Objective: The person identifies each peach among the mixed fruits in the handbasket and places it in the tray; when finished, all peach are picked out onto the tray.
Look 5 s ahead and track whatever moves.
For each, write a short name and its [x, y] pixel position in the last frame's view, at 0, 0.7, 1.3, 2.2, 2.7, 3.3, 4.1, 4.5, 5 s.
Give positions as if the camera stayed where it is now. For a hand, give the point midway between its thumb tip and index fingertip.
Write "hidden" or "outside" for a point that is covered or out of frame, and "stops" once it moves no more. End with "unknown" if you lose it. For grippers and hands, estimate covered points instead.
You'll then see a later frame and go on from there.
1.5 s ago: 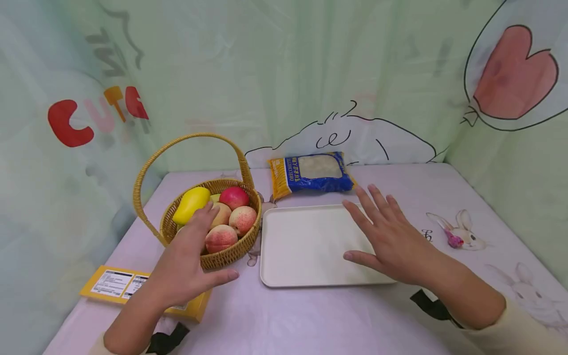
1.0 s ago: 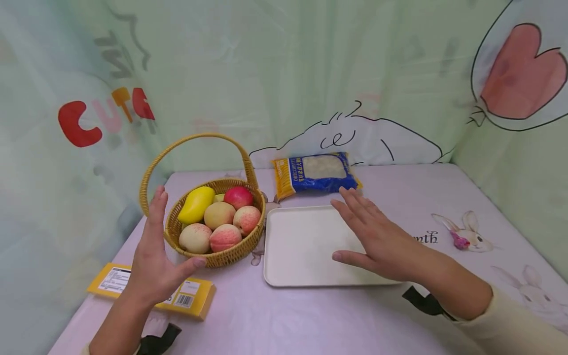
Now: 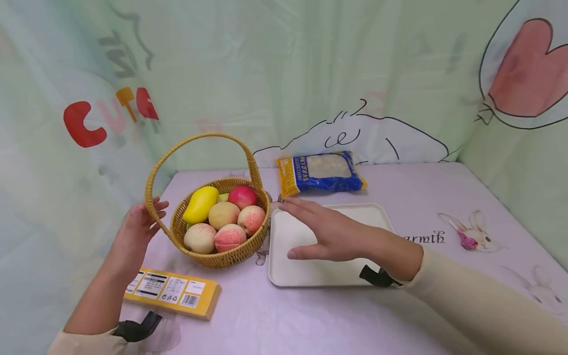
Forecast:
cream and pink peach: [251, 219] [251, 219] [251, 219] [248, 220] [248, 221] [247, 215] [250, 194] [265, 191] [286, 198]
right hand: [296, 229] [274, 213] [260, 215] [259, 220] [259, 226] [260, 216] [263, 195] [277, 191] [297, 199]

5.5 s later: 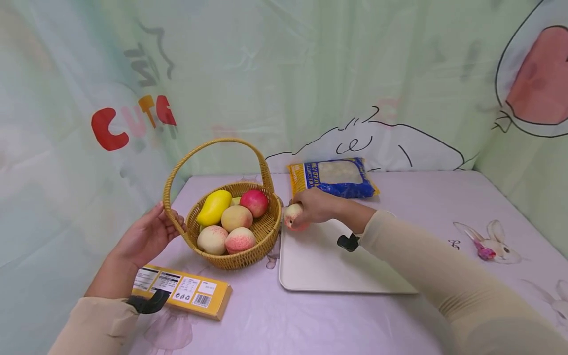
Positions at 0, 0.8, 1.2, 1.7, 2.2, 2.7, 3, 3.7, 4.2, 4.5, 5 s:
right hand: [305, 218] [305, 219] [303, 219] [292, 201] [274, 204] [254, 225] [256, 234] [251, 243] [251, 242] [252, 239] [254, 228]

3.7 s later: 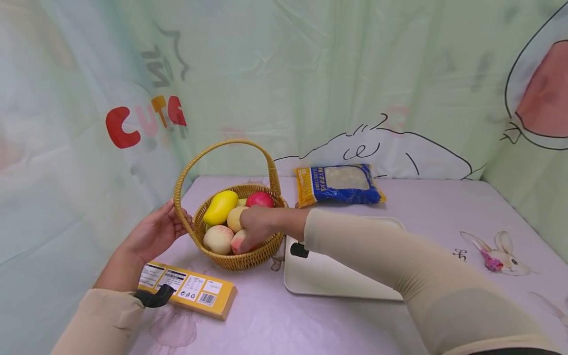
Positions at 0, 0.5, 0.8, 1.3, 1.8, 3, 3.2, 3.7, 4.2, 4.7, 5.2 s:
pink peach: [245, 243] [246, 241] [245, 238] [249, 232] [257, 223] [308, 206] [319, 206] [338, 209] [341, 220] [339, 220] [344, 220]
right hand: [257, 244] [257, 243] [258, 240] [261, 229] [268, 219] [321, 204] [332, 205] [351, 208] [353, 217] [352, 217] [355, 212]

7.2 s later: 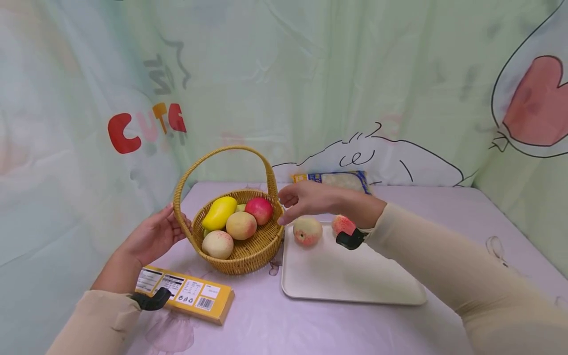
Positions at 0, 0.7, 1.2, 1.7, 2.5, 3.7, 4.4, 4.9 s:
yellowish peach: [241, 226] [241, 226] [242, 225] [241, 225] [242, 227] [246, 226] [245, 219] [248, 215]
right hand: [291, 211] [262, 216] [253, 218] [248, 221] [255, 229] [256, 225] [255, 218] [260, 213]

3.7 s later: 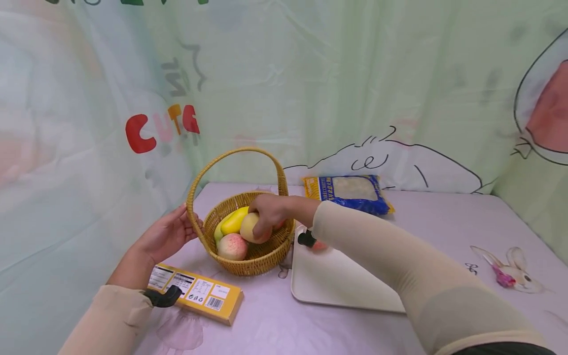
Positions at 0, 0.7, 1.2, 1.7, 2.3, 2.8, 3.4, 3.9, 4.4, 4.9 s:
yellowish peach: [256, 228] [256, 221] [258, 217] [271, 214] [301, 215] [320, 230] [319, 259] [317, 261] [304, 267] [301, 269]
right hand: [266, 227] [266, 220] [270, 215] [282, 210] [312, 214] [332, 227] [329, 261] stops

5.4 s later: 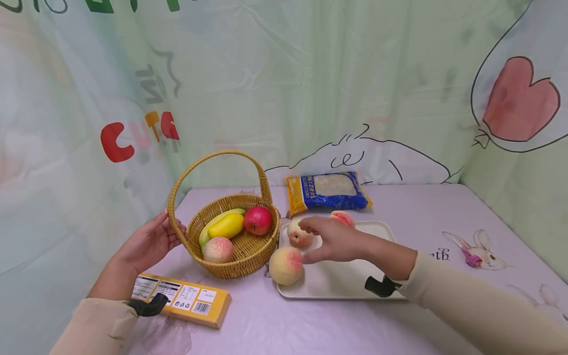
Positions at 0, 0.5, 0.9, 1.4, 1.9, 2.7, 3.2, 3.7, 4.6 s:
right hand: [313, 243] [307, 226] [290, 221] [273, 215] [249, 223] [229, 244] [233, 252] [233, 253] [234, 244]

